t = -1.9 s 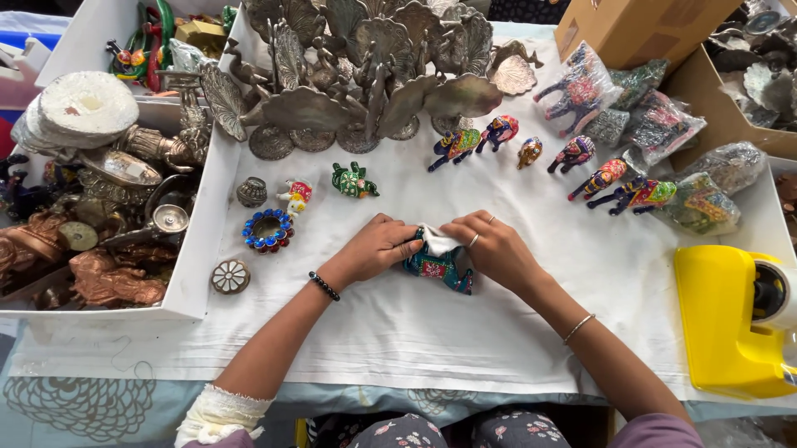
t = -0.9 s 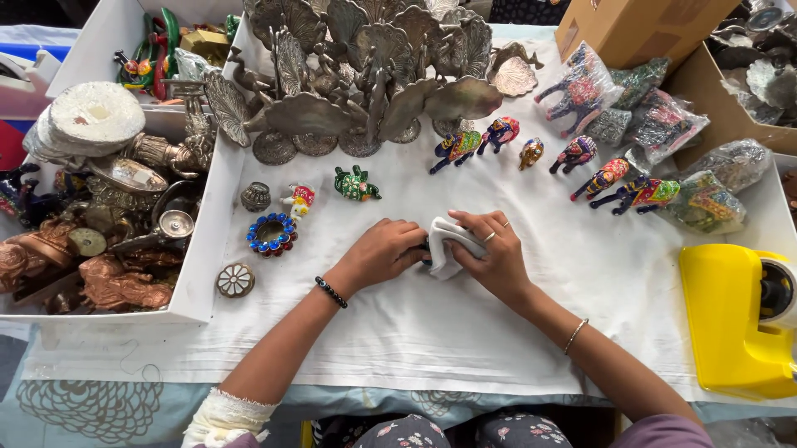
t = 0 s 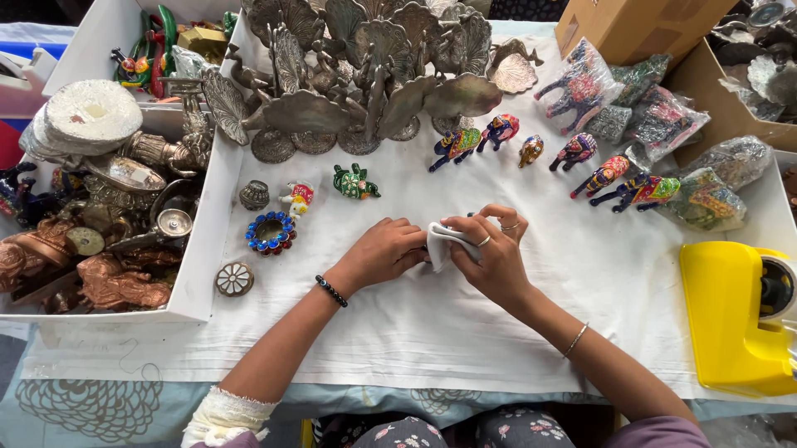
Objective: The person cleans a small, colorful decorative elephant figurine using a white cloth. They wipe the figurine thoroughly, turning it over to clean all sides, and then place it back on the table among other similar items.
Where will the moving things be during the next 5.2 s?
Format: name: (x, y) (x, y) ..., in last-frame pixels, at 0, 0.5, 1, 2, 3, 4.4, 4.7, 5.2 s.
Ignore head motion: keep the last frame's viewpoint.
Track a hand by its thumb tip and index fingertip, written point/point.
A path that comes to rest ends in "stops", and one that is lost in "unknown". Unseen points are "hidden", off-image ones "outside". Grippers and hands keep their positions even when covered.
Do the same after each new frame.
teal painted horse figurine: (430, 251) (431, 250) (434, 247) (435, 244) (440, 251) (454, 253) (457, 253) (461, 259)
small white cloth: (445, 244) (448, 238) (453, 237) (454, 235) (446, 228) (461, 221) (467, 222) (474, 207)
right hand: (451, 247)/(446, 224) (450, 237)/(447, 217) (462, 235)/(458, 218) (473, 226)/(469, 217) (453, 246)/(458, 232) (478, 242)/(475, 231) (479, 231)/(473, 226) (485, 229)/(478, 227)

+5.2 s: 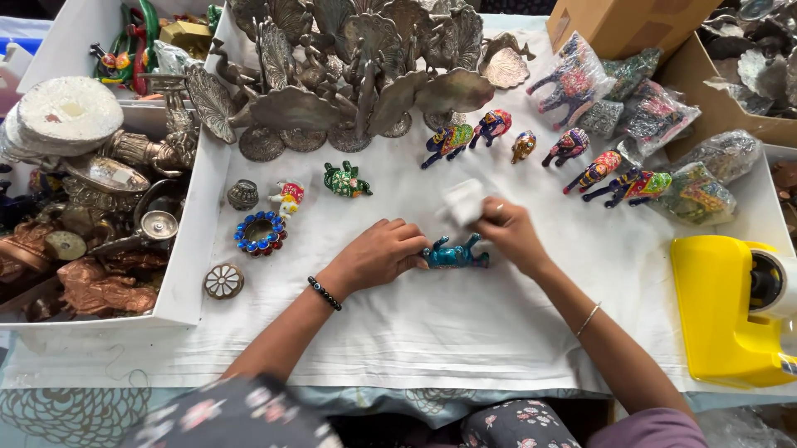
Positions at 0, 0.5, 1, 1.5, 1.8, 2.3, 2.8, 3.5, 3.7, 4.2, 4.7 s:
teal painted horse figurine: (452, 255) (434, 267) (435, 281) (446, 273) (449, 274) (451, 274) (453, 273) (451, 267) (448, 270) (442, 283) (437, 284)
small white cloth: (463, 203) (439, 228) (423, 246) (433, 244) (431, 246) (435, 245) (433, 243) (436, 239) (434, 243) (425, 256) (421, 259)
left hand: (424, 267)/(424, 251) (417, 249)/(418, 233) (408, 250)/(410, 240) (414, 251)/(412, 238) (418, 254)/(419, 238) (413, 252)/(423, 231) (413, 252)/(423, 229) (418, 251)/(418, 236) (418, 252)/(417, 237) (409, 254)/(428, 232) (405, 250)/(427, 233)
right hand: (475, 225)/(468, 223) (455, 241)/(445, 225) (447, 268)/(429, 246) (449, 247)/(439, 235) (453, 257)/(437, 244) (449, 254)/(442, 237) (455, 246)/(436, 237) (461, 251)/(443, 236) (459, 256)/(444, 244) (442, 265)/(429, 244) (437, 268)/(423, 250)

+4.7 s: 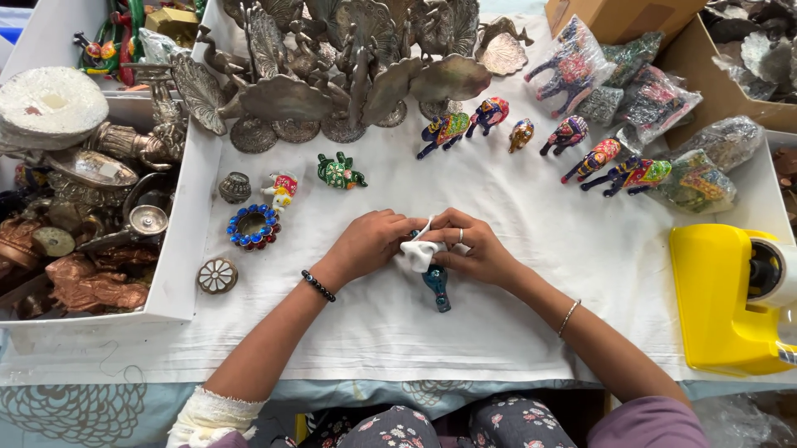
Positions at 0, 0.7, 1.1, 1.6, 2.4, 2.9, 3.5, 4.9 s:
teal painted horse figurine: (435, 276) (448, 259) (428, 243) (422, 238) (431, 248) (435, 219) (428, 234) (425, 213)
small white cloth: (418, 251) (429, 238) (426, 226) (425, 220) (431, 228) (462, 243) (441, 208) (417, 250)
left hand: (402, 242)/(424, 225) (413, 241)/(421, 223) (411, 233)/(399, 226) (419, 248)/(405, 230) (417, 256)/(418, 221) (415, 233)/(398, 227) (421, 247)/(402, 232) (415, 257)/(418, 202)
right hand: (434, 260)/(421, 243) (446, 239)/(434, 226) (451, 231)/(448, 218) (425, 256)/(434, 217) (427, 275)/(435, 233) (474, 228)/(466, 212) (445, 229)/(435, 216) (439, 248)/(422, 233)

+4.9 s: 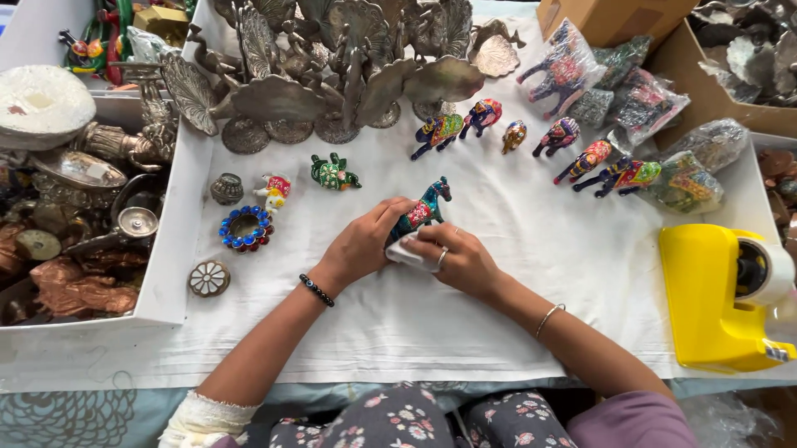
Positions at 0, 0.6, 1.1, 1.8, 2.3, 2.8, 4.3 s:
small white cloth: (412, 250) (418, 234) (421, 239) (436, 216) (415, 235) (402, 247) (438, 217)
right hand: (434, 248)/(417, 233) (438, 238)/(420, 224) (431, 240)/(415, 224) (442, 223)/(429, 208) (431, 235)/(408, 223) (422, 248)/(400, 240) (442, 228)/(427, 209)

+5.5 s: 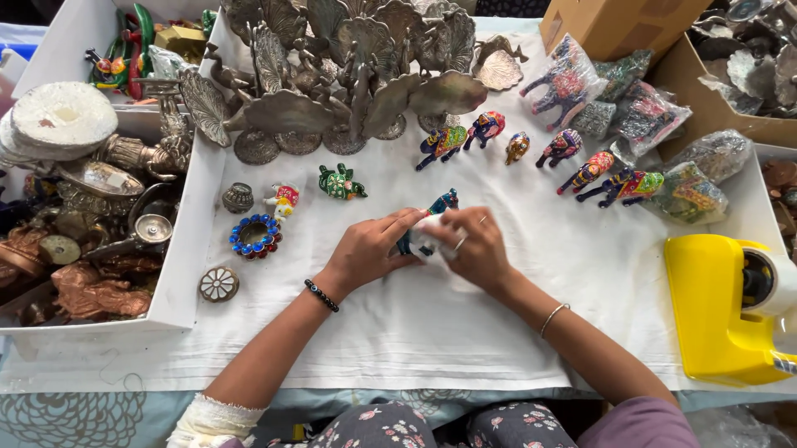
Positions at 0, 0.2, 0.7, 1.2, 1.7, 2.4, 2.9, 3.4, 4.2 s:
small white cloth: (433, 234) (441, 238) (431, 243) (433, 233) (452, 212) (436, 233) (457, 206) (462, 200) (424, 236)
right hand: (436, 242)/(423, 231) (440, 242)/(432, 226) (446, 249)/(424, 230) (440, 242)/(426, 225) (460, 225)/(444, 207) (445, 238)/(426, 223) (460, 218)/(441, 207) (463, 212)/(445, 200) (438, 242)/(419, 230)

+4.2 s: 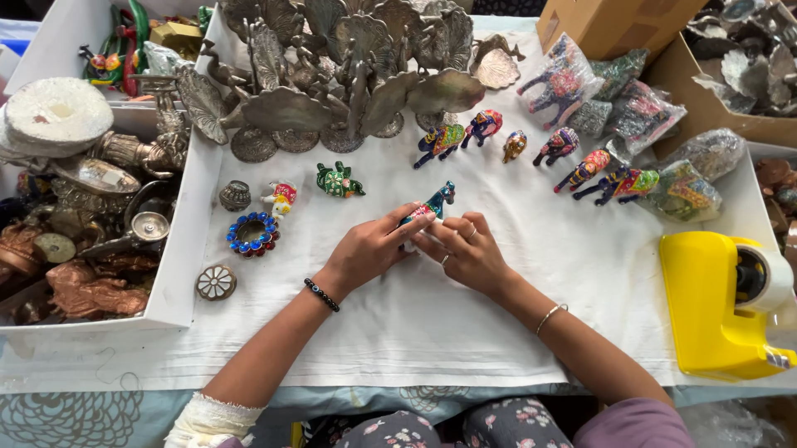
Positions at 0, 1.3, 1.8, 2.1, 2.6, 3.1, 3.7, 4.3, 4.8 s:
small white cloth: (421, 235) (430, 220) (429, 222) (435, 210) (454, 197) (434, 216) (435, 227) (432, 236) (435, 228)
right hand: (436, 240)/(417, 229) (446, 229)/(423, 215) (432, 229)/(427, 216) (445, 225)/(426, 206) (451, 211)/(440, 194) (444, 224)/(426, 216) (445, 237)/(424, 225) (437, 245)/(417, 235) (445, 239)/(428, 227)

